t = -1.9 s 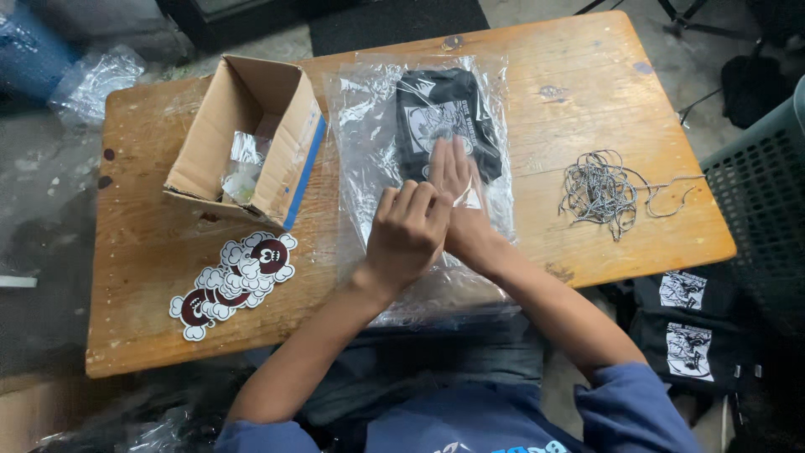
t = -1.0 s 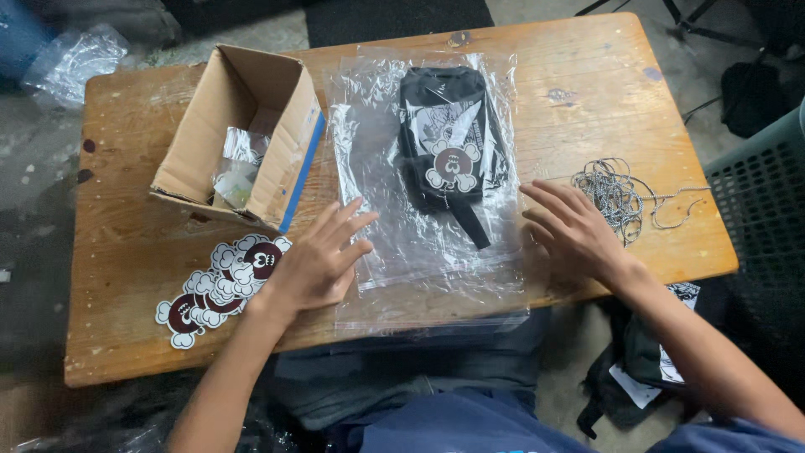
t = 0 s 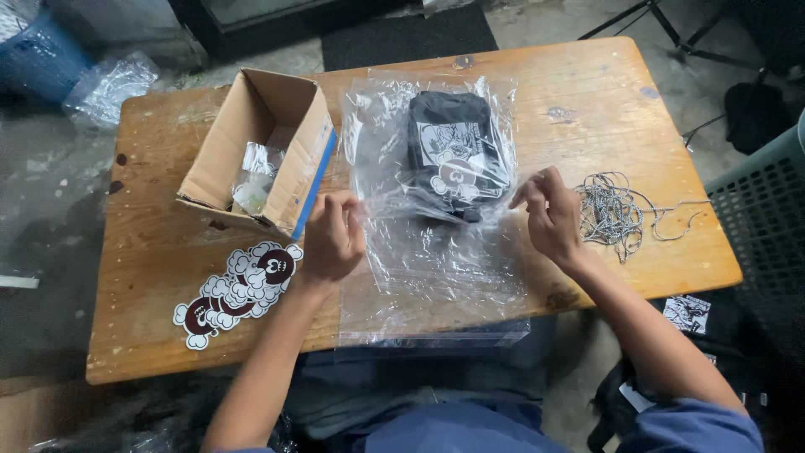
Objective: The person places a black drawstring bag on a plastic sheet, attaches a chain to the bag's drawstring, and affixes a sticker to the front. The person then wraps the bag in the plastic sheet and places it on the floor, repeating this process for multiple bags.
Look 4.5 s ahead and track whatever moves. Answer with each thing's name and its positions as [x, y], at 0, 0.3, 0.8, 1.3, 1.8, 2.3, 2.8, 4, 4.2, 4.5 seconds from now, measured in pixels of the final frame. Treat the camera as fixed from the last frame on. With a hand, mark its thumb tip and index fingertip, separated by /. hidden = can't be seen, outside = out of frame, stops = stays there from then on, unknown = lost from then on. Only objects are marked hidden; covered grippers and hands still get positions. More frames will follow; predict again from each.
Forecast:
black pouch with white print: [450, 151] [451, 158] [450, 162] [449, 154] [452, 120] [309, 320] outside hidden hidden hidden
clear plastic bag: [428, 157] [430, 158] [427, 159] [430, 154] [430, 113] [280, 319] outside hidden hidden hidden
left hand: [353, 207]/[354, 209] [352, 199]/[354, 200] [357, 212]/[348, 198] [413, 220]/[438, 192] [415, 157]/[412, 128] [218, 415]/[150, 441] outside [602, 390]/[589, 377] [642, 415]/[634, 385] [633, 402]/[630, 393]
right hand: [530, 181]/[525, 191] [532, 180]/[525, 192] [499, 176]/[510, 180] [500, 168]/[514, 165] [496, 136]/[507, 113] [412, 295]/[377, 264] outside [643, 381]/[650, 383] [671, 427]/[677, 448] [693, 384]/[687, 399]

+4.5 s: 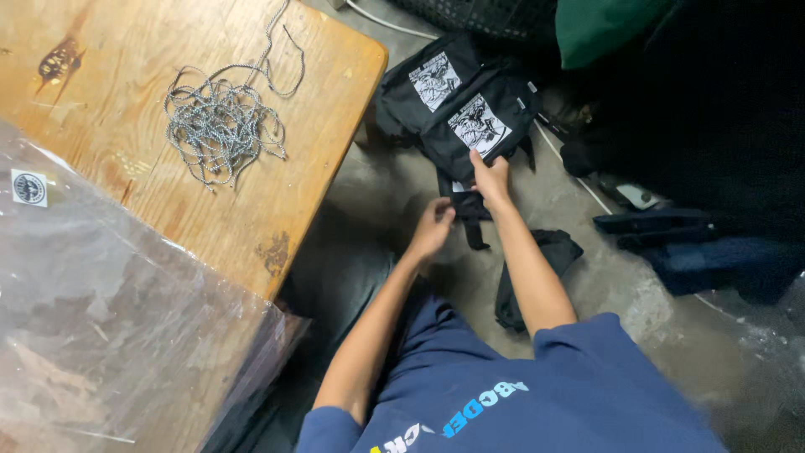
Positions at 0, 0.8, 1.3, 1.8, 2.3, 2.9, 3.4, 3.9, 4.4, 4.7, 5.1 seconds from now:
black pouch with white print: [479, 127] [382, 281] [167, 428] [44, 339] [41, 365] [51, 352] stops
thin grey string: hidden hidden hidden hidden hidden [115, 110] hidden hidden hidden hidden outside
left hand: [452, 209]/[449, 200] [296, 335]/[286, 310] outside outside outside outside outside outside outside outside outside
right hand: [471, 148]/[484, 156] [411, 275]/[413, 248] [71, 436]/[46, 419] [126, 329]/[148, 322] [177, 155]/[186, 145] [81, 100]/[89, 105] outside outside outside outside outside

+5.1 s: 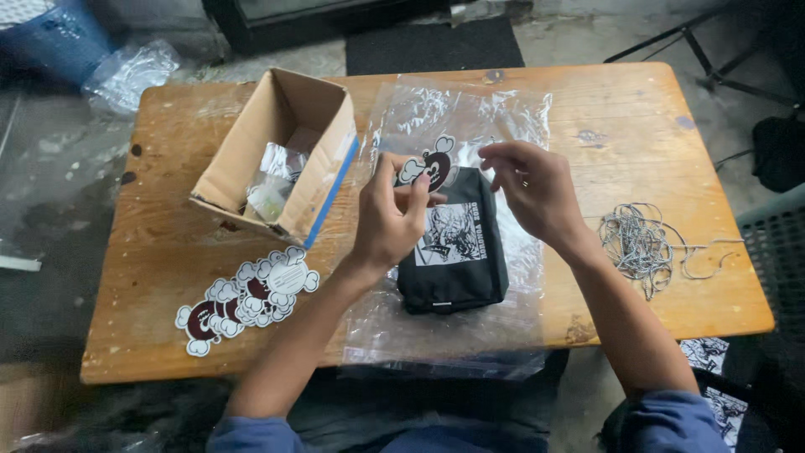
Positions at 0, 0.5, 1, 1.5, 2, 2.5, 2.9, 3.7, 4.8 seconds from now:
black pouch with white print: [450, 237] [450, 237] [450, 237] [450, 237] [450, 237] [450, 237] [450, 237] [451, 205] [447, 206]
skull-and-crossbones tag: [430, 170] [441, 199] [446, 201] [442, 210] [455, 216] [463, 218] [466, 192] [466, 192] [454, 230]
thin grey string: [506, 180] [477, 218] [482, 222] [457, 217] [477, 205] [488, 214] [492, 189] [490, 198] [449, 229]
left hand: [425, 181]/[422, 174] [437, 207]/[433, 212] [438, 210]/[437, 215] [433, 215]/[436, 214] [439, 227]/[439, 225] [412, 222]/[395, 193] [419, 277]/[464, 252] [448, 262]/[464, 251] [449, 254]/[442, 235]
right hand: [498, 163]/[479, 152] [465, 209]/[463, 207] [465, 212]/[463, 208] [464, 213]/[452, 207] [483, 192]/[486, 190] [496, 204]/[499, 198] [506, 180]/[506, 177] [506, 187]/[504, 180] [467, 255]/[465, 260]

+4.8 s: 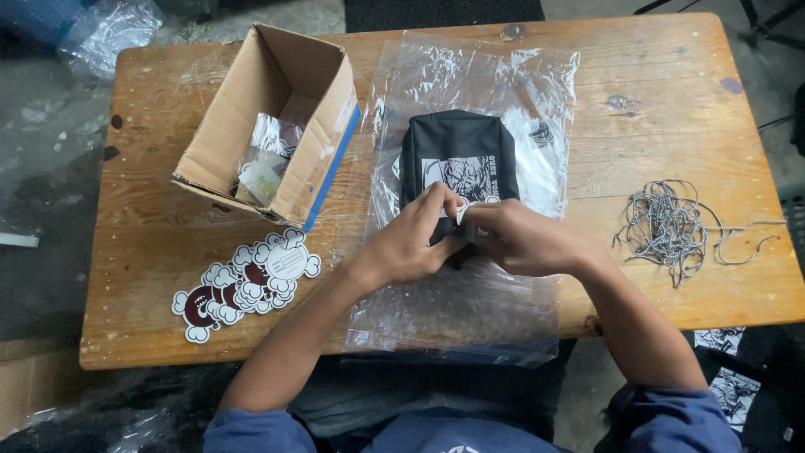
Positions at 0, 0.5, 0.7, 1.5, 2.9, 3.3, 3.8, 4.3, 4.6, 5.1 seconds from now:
skull-and-crossbones tag: [465, 210] [466, 213] [467, 215] [468, 220] [472, 226] [474, 220] [468, 218] [463, 220] [466, 218] [462, 207]
thin grey string: [460, 211] [462, 249] [465, 251] [459, 243] [463, 214] [458, 204] [453, 209] [454, 211] [454, 211] [457, 222]
left hand: [461, 240]/[453, 218] [450, 229]/[455, 220] [449, 230]/[459, 228] [453, 245]/[432, 257] [458, 226]/[458, 214] [456, 214]/[458, 211] [453, 212]/[444, 202] [448, 215]/[451, 207] [448, 213]/[453, 213] [454, 211]/[458, 218]
right hand: [480, 240]/[478, 245] [477, 271]/[489, 278] [477, 280]/[499, 279] [491, 255]/[493, 261] [472, 216]/[466, 208] [456, 209]/[454, 194] [456, 218]/[451, 206] [457, 216]/[459, 217] [460, 209]/[463, 215] [464, 229]/[470, 228]

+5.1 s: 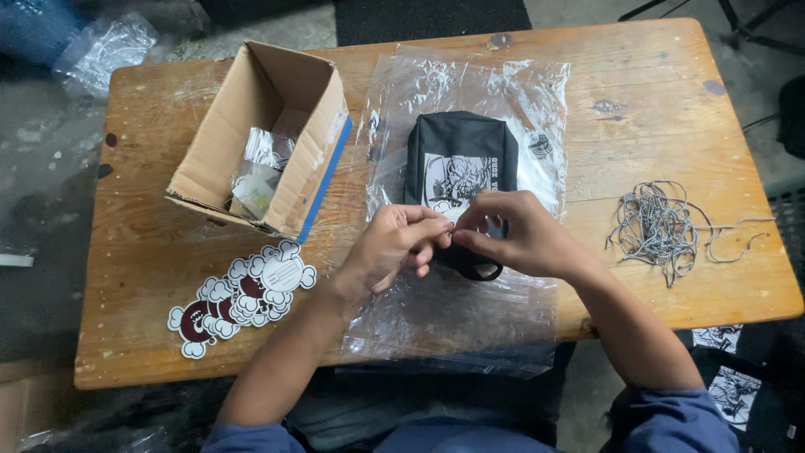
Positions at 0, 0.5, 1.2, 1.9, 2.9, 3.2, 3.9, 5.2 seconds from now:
thin grey string: [452, 232] [456, 224] [445, 228] [448, 226] [447, 226] [444, 228] [441, 251] [438, 250]
left hand: [447, 221]/[452, 227] [454, 225]/[456, 221] [443, 219]/[446, 220] [443, 221]/[448, 224] [438, 223]/[440, 223] [435, 221]/[434, 228] [430, 218]/[434, 220] [418, 199]/[396, 189]
right hand: [458, 239]/[464, 237] [456, 219]/[461, 230] [452, 223]/[453, 222] [451, 224]/[454, 220] [456, 221]/[456, 215] [452, 226]/[458, 226] [467, 258]/[465, 201] [487, 185]/[529, 160]

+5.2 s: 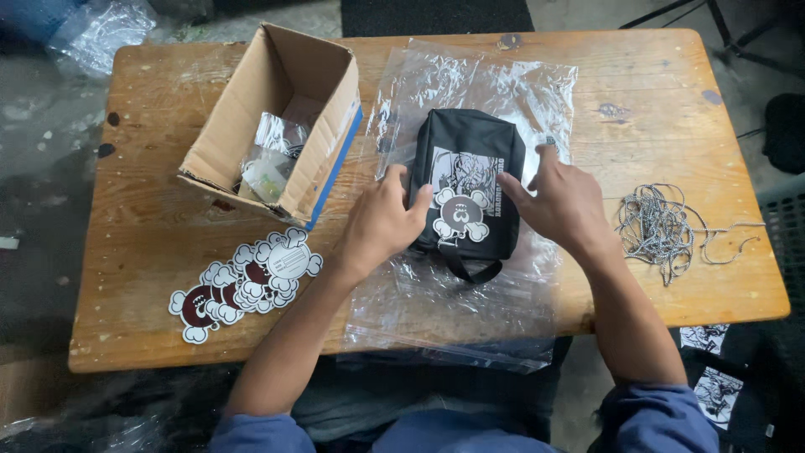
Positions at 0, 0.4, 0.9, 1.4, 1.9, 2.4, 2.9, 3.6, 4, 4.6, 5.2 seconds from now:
black pouch with white print: [467, 182] [466, 156] [528, 208] [580, 256] [655, 263] [596, 317] [595, 331] [529, 200] [501, 166] [473, 162] [453, 161]
skull-and-crossbones tag: [460, 214] [482, 188] [546, 235] [601, 270] [691, 286] [624, 326] [625, 341] [540, 213] [520, 180] [473, 175] [450, 182]
thin grey string: [449, 242] [484, 232] [547, 282] [604, 313] [695, 346] [640, 379] [648, 398] hidden hidden hidden hidden
clear plastic bag: [460, 233] [460, 233] [460, 233] [468, 233] [471, 198] [484, 168] [487, 171] [501, 200] [488, 192] [486, 192] [474, 185]
left hand: [433, 189]/[408, 180] [457, 177]/[433, 187] [526, 223]/[498, 236] [437, 280]/[437, 256] [459, 196]/[454, 200] [483, 250]/[473, 218] [485, 212]/[479, 215] [533, 241]/[522, 241] [502, 229]/[495, 232] [483, 250]/[475, 250] [491, 244]/[490, 240]
right hand: [498, 179]/[539, 156] [537, 168]/[542, 136] [554, 249]/[576, 216] [604, 286]/[632, 261] [708, 306]/[704, 290] [642, 345]/[646, 319] [646, 359]/[643, 334] [541, 231]/[546, 228] [518, 200]/[513, 195] [529, 189]/[500, 184] [481, 201]/[493, 149]

